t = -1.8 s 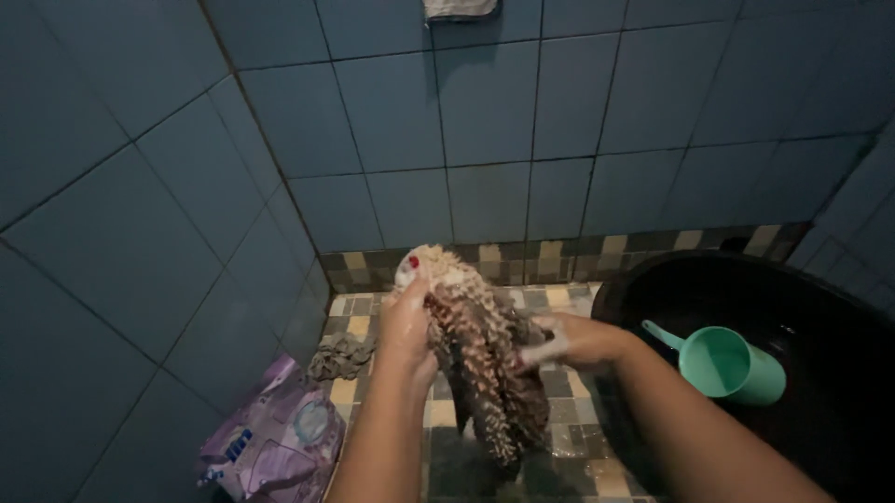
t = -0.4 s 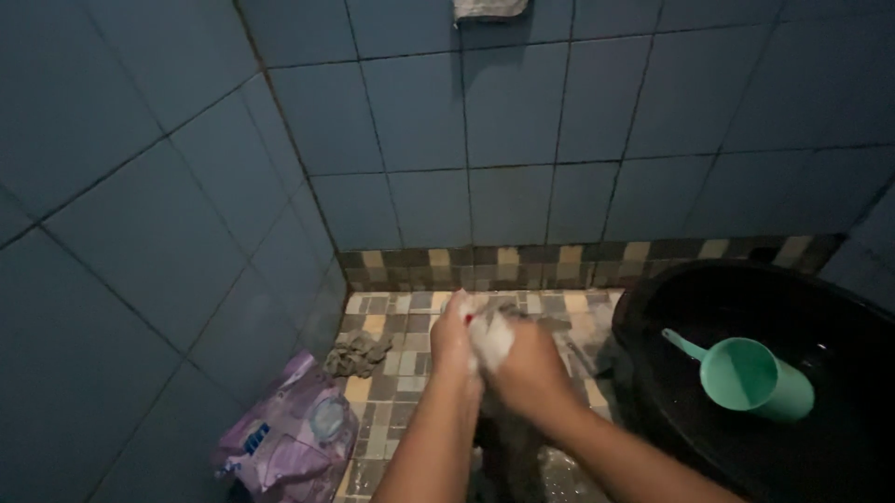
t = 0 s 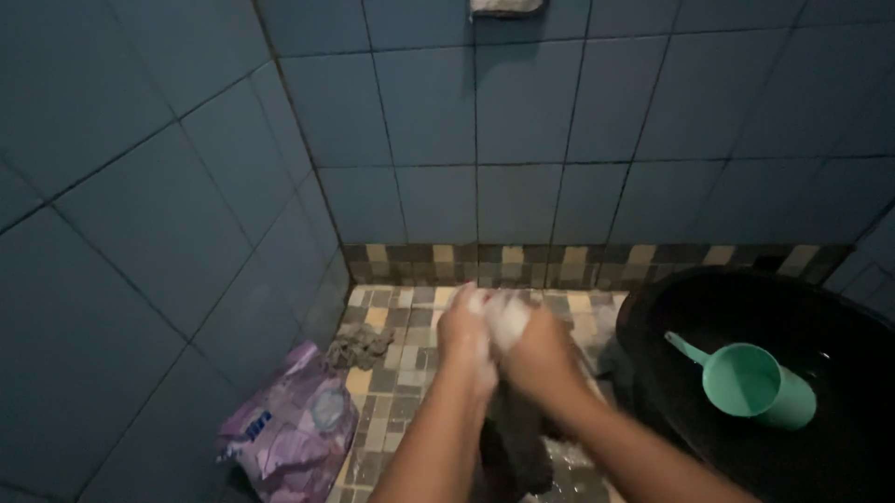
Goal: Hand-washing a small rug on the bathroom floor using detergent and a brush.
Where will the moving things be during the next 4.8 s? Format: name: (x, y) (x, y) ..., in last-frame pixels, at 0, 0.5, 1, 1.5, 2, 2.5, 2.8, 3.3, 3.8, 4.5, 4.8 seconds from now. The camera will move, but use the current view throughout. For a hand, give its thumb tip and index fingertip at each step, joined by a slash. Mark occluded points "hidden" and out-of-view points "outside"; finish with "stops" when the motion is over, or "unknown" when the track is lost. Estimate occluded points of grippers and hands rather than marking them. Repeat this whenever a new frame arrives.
small brown shaggy rug: (509, 384) (537, 357) (505, 380) (520, 367) (510, 387) (508, 389) (507, 394) (518, 385) (518, 353) (507, 352) (515, 369)
left hand: (466, 283)/(485, 297) (482, 277)/(517, 285) (461, 284)/(483, 286) (491, 277)/(511, 290) (470, 281)/(495, 285) (463, 282)/(485, 285) (462, 284)/(487, 290) (482, 280)/(511, 279) (460, 257)/(472, 258) (459, 269)/(447, 266) (471, 270)/(476, 287)
right hand: (491, 319)/(508, 328) (557, 250)/(542, 263) (491, 276)/(488, 304) (514, 265)/(517, 290) (483, 323)/(485, 351) (493, 318)/(496, 324) (471, 320)/(469, 331) (512, 279)/(521, 314) (558, 255)/(538, 272) (546, 268)/(533, 275) (538, 267)/(519, 278)

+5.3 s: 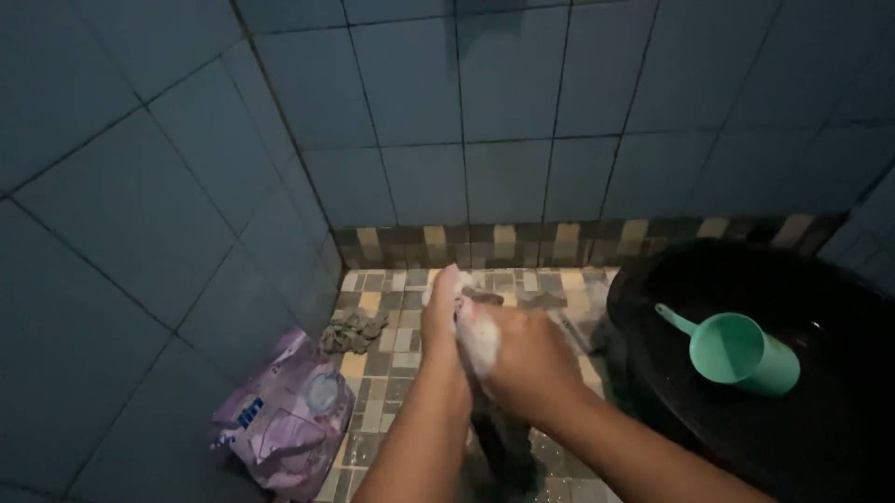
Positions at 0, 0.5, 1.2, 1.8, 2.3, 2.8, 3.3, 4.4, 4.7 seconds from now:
small brown shaggy rug: (489, 384) (529, 368) (545, 343) (477, 312) (473, 348) (491, 375) (496, 355) (504, 342) (490, 372)
left hand: (454, 271)/(476, 286) (490, 282)/(509, 292) (541, 327)/(534, 319) (438, 246)/(461, 245) (406, 252)/(434, 252) (439, 274)/(461, 288) (468, 279)/(472, 283) (452, 260)/(482, 259) (442, 274)/(453, 278)
right hand: (465, 314)/(464, 332) (521, 264)/(529, 295) (581, 214)/(551, 242) (516, 316)/(506, 292) (451, 327)/(450, 313) (474, 318)/(490, 326) (488, 282)/(498, 289) (508, 253)/(499, 275) (462, 329)/(465, 348)

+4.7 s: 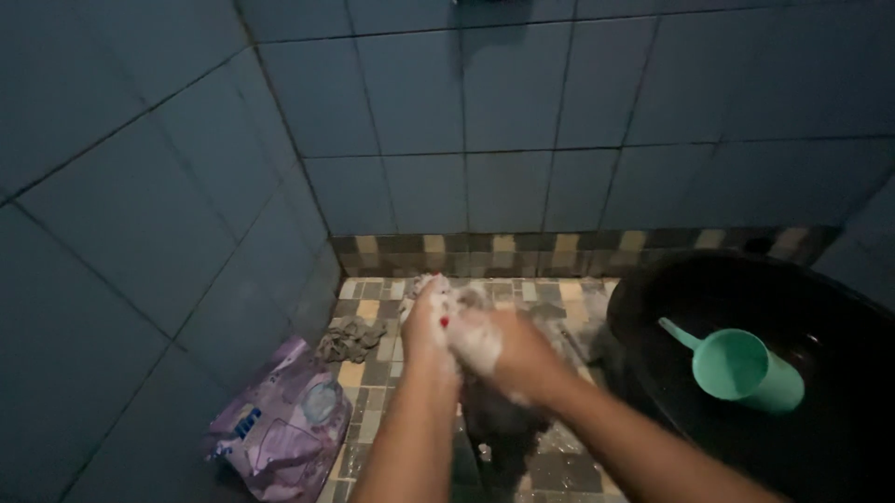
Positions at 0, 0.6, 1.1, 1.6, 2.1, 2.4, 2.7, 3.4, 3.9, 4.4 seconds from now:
small brown shaggy rug: (487, 374) (506, 358) (515, 353) (494, 319) (489, 335) (503, 340) (506, 350) (489, 383) (511, 378) (488, 388)
left hand: (439, 276)/(450, 281) (477, 272)/(481, 269) (483, 266)/(515, 282) (445, 242)/(488, 238) (444, 263)/(463, 255) (467, 296)/(425, 279) (480, 310)/(458, 305) (449, 274)/(453, 273) (473, 282)/(502, 278) (439, 276)/(462, 278)
right hand: (459, 331)/(462, 350) (506, 281)/(510, 279) (537, 283)/(527, 263) (515, 290)/(514, 275) (527, 312)/(516, 310) (556, 259)/(550, 245) (526, 296)/(518, 272) (460, 336)/(457, 347) (503, 298)/(519, 311) (463, 319)/(479, 339)

